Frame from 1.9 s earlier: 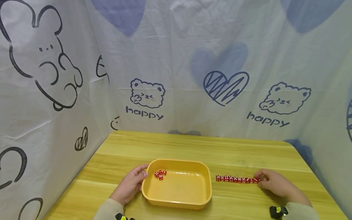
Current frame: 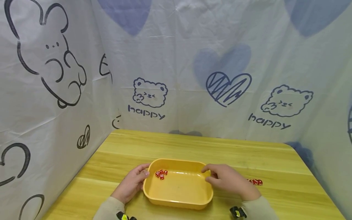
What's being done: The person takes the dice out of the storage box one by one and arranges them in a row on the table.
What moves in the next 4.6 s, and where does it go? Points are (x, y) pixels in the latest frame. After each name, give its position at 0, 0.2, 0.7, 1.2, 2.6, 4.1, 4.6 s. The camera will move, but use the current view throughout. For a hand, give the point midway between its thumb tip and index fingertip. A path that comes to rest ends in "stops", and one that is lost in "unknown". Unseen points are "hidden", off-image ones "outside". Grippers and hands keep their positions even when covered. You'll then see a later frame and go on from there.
red die: (166, 172) (166, 172) (166, 172) (166, 172) (167, 175) (170, 172) (176, 167)
right hand: (200, 172) (196, 171) (183, 168) (173, 166) (168, 174) (170, 170) (174, 165)

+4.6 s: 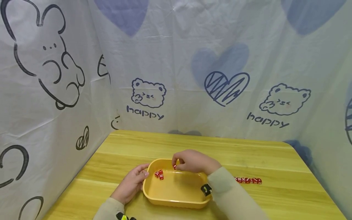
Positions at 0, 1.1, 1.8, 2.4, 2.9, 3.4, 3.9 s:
red die: (175, 167) (208, 164) (239, 169) (260, 173) (263, 181) stops
right hand: (174, 165) (204, 162) (233, 166) (253, 170) (255, 177) stops

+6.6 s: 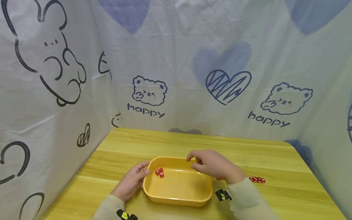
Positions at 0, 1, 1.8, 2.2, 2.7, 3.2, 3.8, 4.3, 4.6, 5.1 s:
red die: (162, 175) (162, 175) (162, 176) (164, 179) (164, 178) (163, 173) (171, 164) (184, 161) (193, 160) (207, 161)
right hand: (187, 161) (162, 165) (163, 173) (165, 176) (165, 176) (164, 170) (171, 162) (182, 159) (190, 158) (205, 157)

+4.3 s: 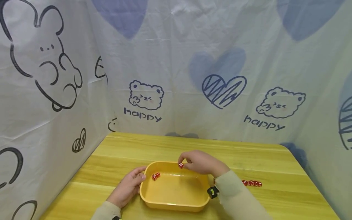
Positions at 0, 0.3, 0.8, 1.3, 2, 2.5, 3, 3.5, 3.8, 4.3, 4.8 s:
red die: (181, 165) (190, 164) (204, 164) (229, 167) (257, 175) (265, 183) stops
right hand: (179, 163) (187, 162) (201, 161) (224, 164) (250, 171) (258, 178) (256, 180) (253, 178) (250, 175) (237, 173) (225, 173)

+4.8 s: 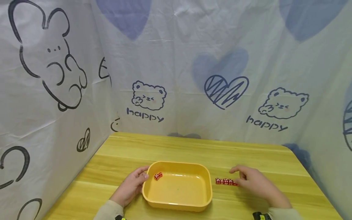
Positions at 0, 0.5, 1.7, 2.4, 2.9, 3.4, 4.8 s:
red die: (160, 175) (160, 175) (160, 175) (160, 175) (161, 175) (164, 179) (169, 166)
right hand: (227, 173) (208, 173) (175, 162) (162, 168) (161, 174) (164, 179) (168, 165)

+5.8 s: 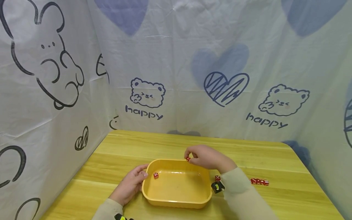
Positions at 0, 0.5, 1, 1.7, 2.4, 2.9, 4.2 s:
red die: (188, 159) (202, 161) (225, 167) (253, 173) (272, 181) (270, 182) hidden
right hand: (185, 158) (198, 159) (219, 164) (246, 171) (262, 177) (260, 178) (254, 176)

